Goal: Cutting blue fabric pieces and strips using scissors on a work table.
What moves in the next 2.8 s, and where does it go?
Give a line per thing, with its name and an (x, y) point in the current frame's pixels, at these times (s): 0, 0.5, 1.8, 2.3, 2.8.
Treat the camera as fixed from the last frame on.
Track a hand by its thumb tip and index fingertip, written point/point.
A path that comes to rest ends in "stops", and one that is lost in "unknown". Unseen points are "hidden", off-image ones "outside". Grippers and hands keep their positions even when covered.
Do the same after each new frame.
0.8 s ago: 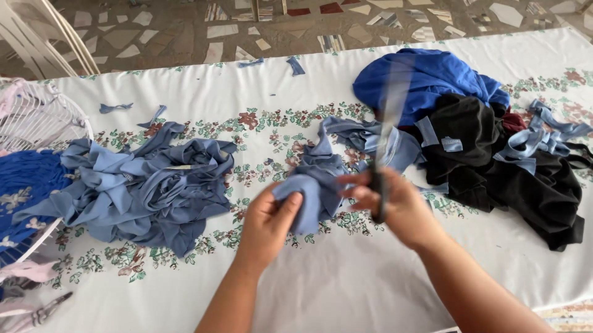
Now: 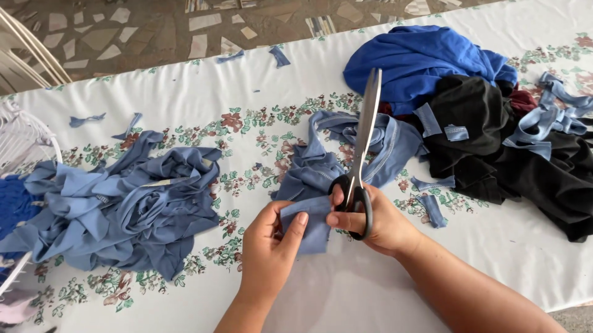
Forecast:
left hand: (305, 219)/(302, 216) (306, 217)/(299, 218) (316, 227)/(323, 201) (312, 222)/(309, 224) (301, 219)/(302, 215)
right hand: (331, 223)/(339, 205) (323, 230)/(331, 212) (333, 214)/(342, 205) (334, 216)/(343, 201) (331, 210)/(338, 197)

